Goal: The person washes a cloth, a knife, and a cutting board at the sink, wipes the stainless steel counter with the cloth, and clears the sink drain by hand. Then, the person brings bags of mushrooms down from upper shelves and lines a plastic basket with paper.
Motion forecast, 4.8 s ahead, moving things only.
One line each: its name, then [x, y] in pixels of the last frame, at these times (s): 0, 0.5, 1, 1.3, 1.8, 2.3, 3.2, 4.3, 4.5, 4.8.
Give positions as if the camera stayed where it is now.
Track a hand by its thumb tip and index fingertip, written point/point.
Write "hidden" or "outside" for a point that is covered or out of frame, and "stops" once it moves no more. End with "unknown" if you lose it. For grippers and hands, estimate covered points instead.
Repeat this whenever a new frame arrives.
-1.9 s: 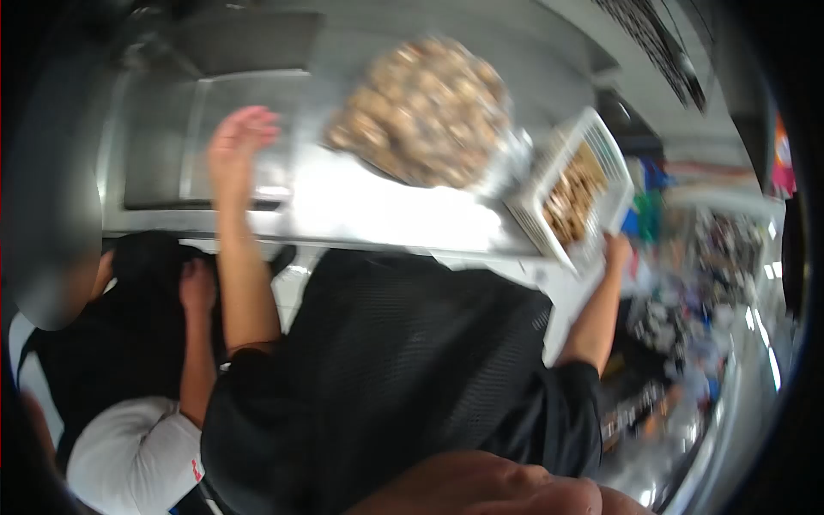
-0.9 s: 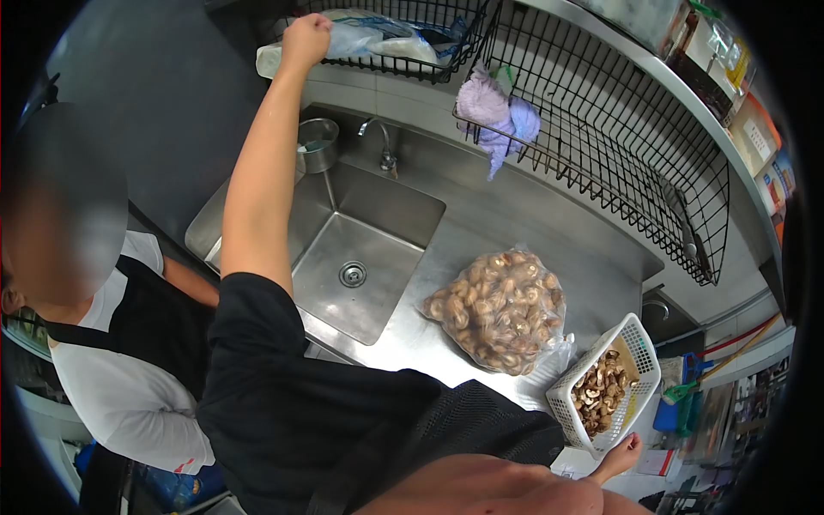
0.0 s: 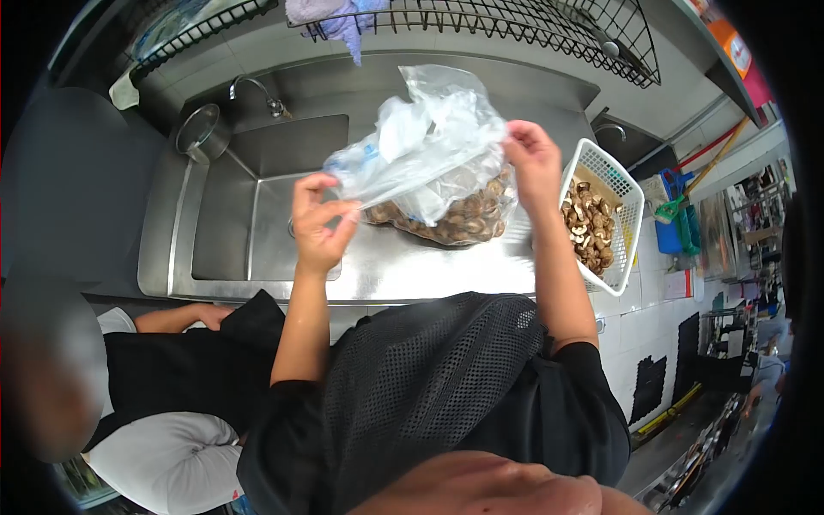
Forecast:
white plastic basket: [595, 216] [595, 216] [595, 216] [595, 216] [595, 216] [595, 216] [594, 233] [607, 254] [617, 227] [625, 217]
clear plastic bag: [422, 144] [514, 237] [601, 294] [623, 297] [603, 273] [668, 164] [599, 177] [598, 181] [610, 157] [614, 150]
pile of cut mushrooms: [587, 225] [587, 225] [587, 225] [587, 225] [587, 225] [587, 225] [588, 237] [601, 257] [611, 223] [619, 205]
left hand: [355, 207]/[351, 207] [482, 213]/[467, 195] [608, 272]/[605, 274] [622, 311]/[634, 302] [582, 232]/[583, 225] [637, 165]/[634, 151] [559, 172]/[558, 164] [569, 198]/[565, 197] [577, 156]/[572, 160] [597, 154]/[590, 163]
right hand: [503, 134]/[503, 123] [592, 214]/[589, 210] [621, 299]/[646, 256] [640, 272]/[649, 258] [664, 331]/[652, 317] [686, 202]/[690, 194] [628, 224]/[629, 220] [637, 225]/[637, 218] [641, 195]/[636, 188] [643, 179]/[633, 179]

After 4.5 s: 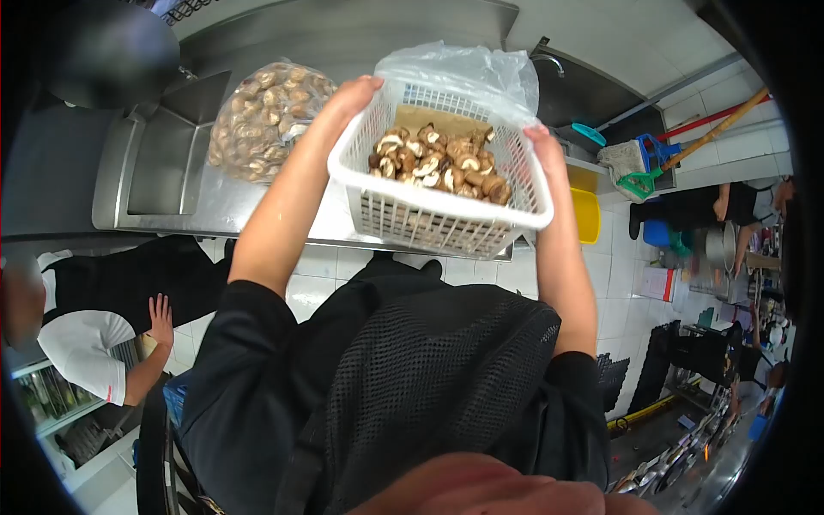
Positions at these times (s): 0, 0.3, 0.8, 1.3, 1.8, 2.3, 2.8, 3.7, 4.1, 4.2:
white plastic basket: [443, 170] [443, 155] [432, 178] [447, 145] [458, 138] [450, 190] [462, 95] [473, 87] [489, 103] [486, 101]
clear plastic bag: [461, 75] [451, 60] [445, 81] [417, 66] [423, 88] [428, 110] [399, 112] [338, 121] [425, 82] [425, 82]
brown paper liner: [440, 125] hidden hidden hidden [474, 153] [458, 188] [465, 133] [481, 98] [469, 138] [474, 142]
pile of cut mushrooms: [438, 165] [439, 137] [430, 172] [475, 161] [452, 142] [432, 125] hidden hidden hidden hidden
left hand: [377, 76]/[384, 83] [381, 67]/[389, 83] [384, 101]/[384, 107] [370, 71]/[373, 75] [381, 77]/[378, 83] [376, 105]/[373, 111] [365, 57]/[379, 60] [356, 17]/[386, 20] [413, 75]/[425, 86] [421, 80]/[431, 92]
right hand: [522, 130]/[520, 121] [525, 106]/[512, 107] [518, 140]/[519, 133] [524, 118]/[513, 114] [527, 112]/[519, 116] [527, 133]/[514, 140] [549, 79]/[532, 75] [563, 74]/[542, 70] [559, 83]/[537, 78] [560, 83]/[537, 78]

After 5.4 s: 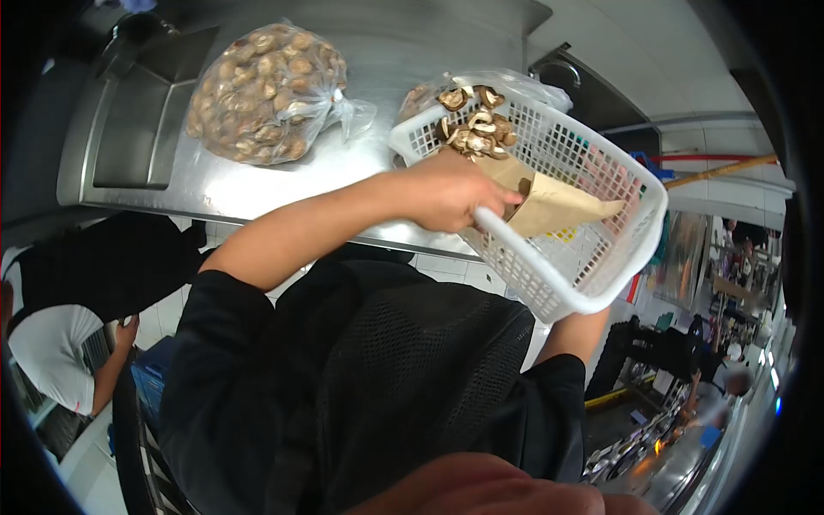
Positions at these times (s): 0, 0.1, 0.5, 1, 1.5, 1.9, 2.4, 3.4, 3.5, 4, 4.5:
white plastic basket: [538, 193] [527, 197] [530, 224] [540, 204] [559, 187] [503, 143] [461, 83] [466, 98] [463, 93] [470, 88] [446, 59]
clear plastic bag: [479, 90] [479, 90] [479, 90] [479, 90] [479, 90] [437, 93] [370, 70] [346, 128] stops
brown paper liner: [541, 200] [518, 202] [528, 241] [547, 229] [563, 206] [505, 174] [491, 76] [413, 63] [403, 57] [381, 38] [363, 25]
pile of cut mushrooms: [466, 116] [464, 122] [471, 114] [471, 114] [471, 114] [466, 115] [420, 88] hidden hidden [444, 107] [444, 107]
left hand: [473, 217]/[484, 223] [469, 232]/[473, 234] [471, 245]/[476, 247] [481, 224]/[498, 221] [511, 195]/[517, 190] [410, 119]/[405, 111] [373, 82]/[382, 75] [386, 46]/[400, 51] [374, 41]/[389, 46] [356, 31]/[372, 34] [354, 30]/[369, 29]
right hand: [646, 163]/[607, 144] [668, 215]/[642, 180] [563, 337]/[560, 267] [621, 284]/[617, 278] [642, 227]/[643, 211] [595, 110]/[593, 87] outside outside outside outside outside

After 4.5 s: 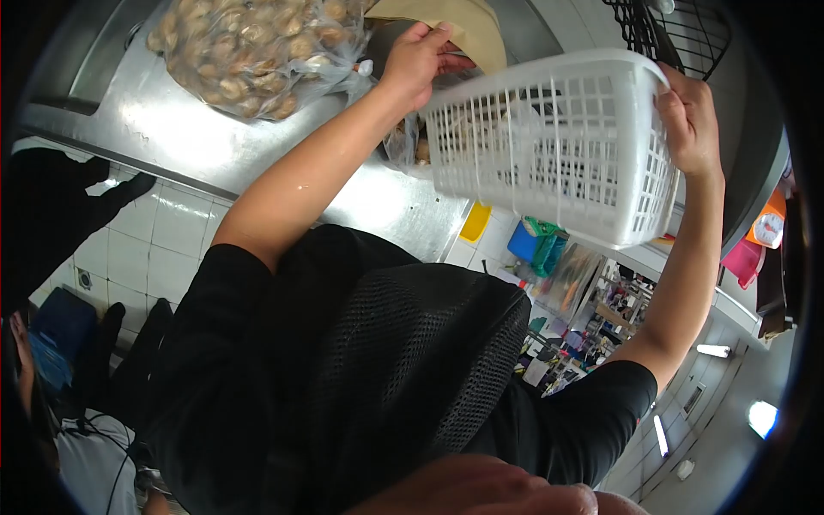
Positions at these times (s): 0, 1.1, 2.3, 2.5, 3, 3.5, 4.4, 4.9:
white plastic basket: [554, 144] [570, 244] [459, 247] [455, 242] [458, 240] [459, 241] [448, 151] [447, 148]
clear plastic bag: [412, 135] [412, 135] [412, 135] [412, 135] [412, 135] [489, 137] [476, 34] [476, 34]
brown paper liner: [457, 23] [464, 42] [435, 244] [439, 246] [440, 251] [444, 246] [424, 154] [425, 148]
pile of cut mushrooms: [444, 133] [444, 133] [444, 133] [444, 133] [444, 133] [457, 119] [478, 37] [478, 37]
left hand: [446, 22]/[458, 28] [464, 39]/[471, 47] [441, 202]/[442, 197] [425, 203]/[433, 190] [425, 222]/[436, 211] [408, 112]/[435, 105] [447, 95]/[463, 70] [516, 287]/[517, 280]
right hand: [658, 86]/[655, 90] [669, 217]/[668, 215] [482, 324]/[487, 317] [478, 311]/[492, 305] [482, 307]/[491, 298] [489, 302]/[507, 296] [512, 202]/[514, 196] [402, 294]/[401, 294]

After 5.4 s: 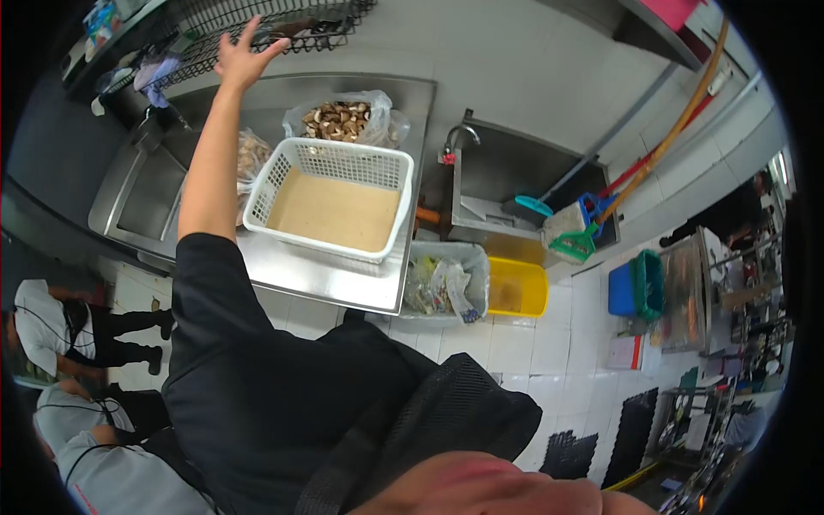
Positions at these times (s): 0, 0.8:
left hand: [282, 43]/[256, 14] outside
right hand: [466, 398]/[464, 402] [318, 20]/[326, 20]

